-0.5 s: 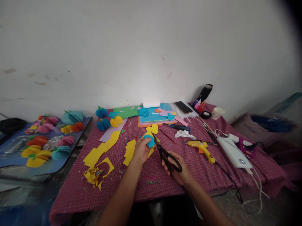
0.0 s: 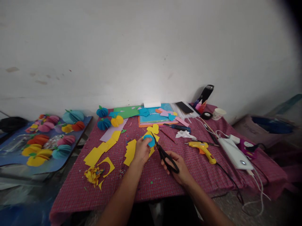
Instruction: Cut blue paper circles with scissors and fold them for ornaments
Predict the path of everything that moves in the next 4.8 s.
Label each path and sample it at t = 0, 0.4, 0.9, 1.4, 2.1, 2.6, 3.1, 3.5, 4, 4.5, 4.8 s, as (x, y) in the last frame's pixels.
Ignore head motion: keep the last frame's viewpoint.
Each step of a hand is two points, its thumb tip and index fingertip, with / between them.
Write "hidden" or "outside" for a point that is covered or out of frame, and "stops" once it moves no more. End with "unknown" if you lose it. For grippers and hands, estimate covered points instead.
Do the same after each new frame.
black-handled scissors: (164, 155) (164, 155) (168, 157) (172, 157) (173, 157) stops
blue paper circle: (150, 141) (149, 141) (150, 142) (155, 147) (156, 148) (156, 149) (156, 149) stops
rounded yellow paper piece: (151, 144) (150, 144) (151, 144) (158, 142) (159, 144) (160, 145) (160, 146) (161, 147) stops
left hand: (152, 139)/(150, 139) (152, 139)/(150, 139) (153, 140)/(151, 140) (158, 146)/(157, 144) (158, 147)/(157, 146) (159, 149)/(157, 148) (159, 150)/(158, 149) stops
right hand: (165, 158)/(163, 157) (165, 159)/(163, 157) (170, 161)/(167, 159) (173, 159)/(170, 156) (174, 160)/(171, 156) (175, 159)/(172, 156) (176, 161)/(172, 157) stops

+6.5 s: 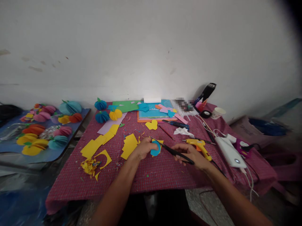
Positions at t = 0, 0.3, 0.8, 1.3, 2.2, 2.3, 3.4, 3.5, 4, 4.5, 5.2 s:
black-handled scissors: (174, 153) (175, 153) (176, 153) (176, 152) (179, 152) (180, 152) (181, 150) stops
right hand: (177, 157)/(171, 152) (178, 157)/(172, 152) (179, 157)/(172, 152) (179, 156)/(172, 152) (180, 155)/(174, 151) (180, 154)/(174, 151) (180, 152)/(174, 149) stops

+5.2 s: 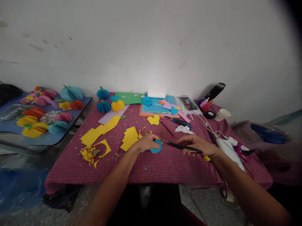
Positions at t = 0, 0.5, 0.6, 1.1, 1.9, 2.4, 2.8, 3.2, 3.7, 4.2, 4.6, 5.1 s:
blue paper circle: (156, 146) (156, 147) (156, 147) (157, 147) (154, 137) (144, 125) (137, 121) (139, 123) stops
left hand: (159, 147)/(158, 146) (158, 148)/(157, 147) (158, 148)/(158, 148) (158, 148)/(158, 147) (157, 136)/(154, 135) (145, 124)/(143, 124) (139, 119)/(138, 120) (142, 122)/(140, 122) stops
right hand: (182, 148)/(175, 146) (183, 149)/(176, 146) (183, 149)/(176, 146) (184, 150)/(176, 146) (180, 153)/(178, 149) (159, 138)/(158, 131) (142, 121)/(142, 124) (143, 124)/(144, 128) (145, 123)/(146, 128) (148, 121)/(148, 127) (152, 119)/(150, 123) (156, 126)/(153, 126)

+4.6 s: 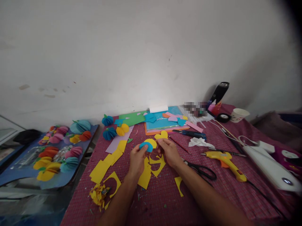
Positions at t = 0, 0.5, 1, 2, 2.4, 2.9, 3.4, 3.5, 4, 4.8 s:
black-handled scissors: (198, 169) (198, 169) (191, 166) (190, 161) (161, 143) (162, 151) (161, 154) (161, 154) (160, 155) (158, 155)
blue paper circle: (146, 148) (146, 149) (144, 149) (144, 148) (141, 147) stops
rounded yellow paper piece: (151, 144) (150, 147) (148, 148) (148, 147) (145, 146) stops
left hand: (148, 146)/(147, 145) (148, 146)/(147, 146) (146, 146)/(145, 146) (146, 146)/(145, 145) (143, 144)/(142, 143) stops
right hand: (158, 141)/(157, 146) (165, 149)/(162, 149) (201, 180)/(197, 171) (199, 175)/(190, 166) (165, 149)/(159, 144) (164, 155)/(159, 151) (161, 157)/(158, 156) stops

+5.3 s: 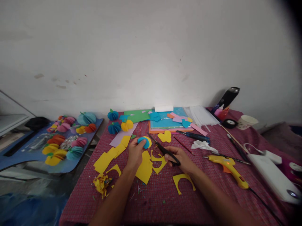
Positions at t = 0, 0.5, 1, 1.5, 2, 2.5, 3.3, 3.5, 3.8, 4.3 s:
black-handled scissors: (165, 151) (174, 159) (189, 178) stops
blue paper circle: (143, 143) (144, 142) (148, 145) (144, 142) (137, 140) (138, 140) (148, 143) (153, 143) stops
rounded yellow paper piece: (147, 141) (148, 140) (154, 143) (162, 136) (161, 139) (161, 139) hidden hidden hidden hidden
yellow paper rectangle: (144, 169) (144, 169) (144, 169) (144, 169) (144, 169) (143, 163) (162, 135) (160, 137) (155, 139) (156, 140)
left hand: (146, 140)/(144, 140) (145, 140)/(144, 139) (151, 144)/(151, 142) (146, 141)/(145, 138) (139, 137)/(137, 137) (139, 136)/(139, 136) (149, 141)/(147, 140) (152, 143)/(149, 142) (154, 144)/(152, 143) (153, 143)/(150, 138)
right hand: (165, 156)/(162, 154) (179, 165)/(176, 160) (178, 164)/(177, 162) (167, 138)/(167, 141) (141, 187)/(144, 174) (150, 173)/(150, 177) (167, 140)/(164, 134) (168, 140)/(165, 134) (161, 145)/(158, 139) (160, 145)/(162, 151)

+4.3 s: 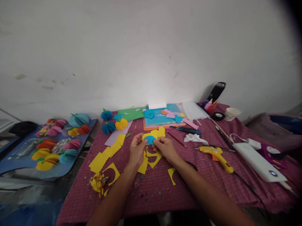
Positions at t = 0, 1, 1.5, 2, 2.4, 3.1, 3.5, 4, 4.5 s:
left hand: (147, 139)/(144, 135) (148, 139)/(148, 142) (148, 140)/(148, 142) (148, 140)/(148, 141) (146, 139)/(148, 140) (150, 141)/(150, 141) (149, 140)/(148, 140) stops
right hand: (153, 140)/(156, 146) (155, 139)/(156, 145) (155, 139)/(156, 145) (155, 139)/(156, 146) (155, 139)/(156, 145) (154, 139)/(155, 145) (158, 136)/(155, 144) (153, 141)/(155, 146) (184, 170)/(184, 166)

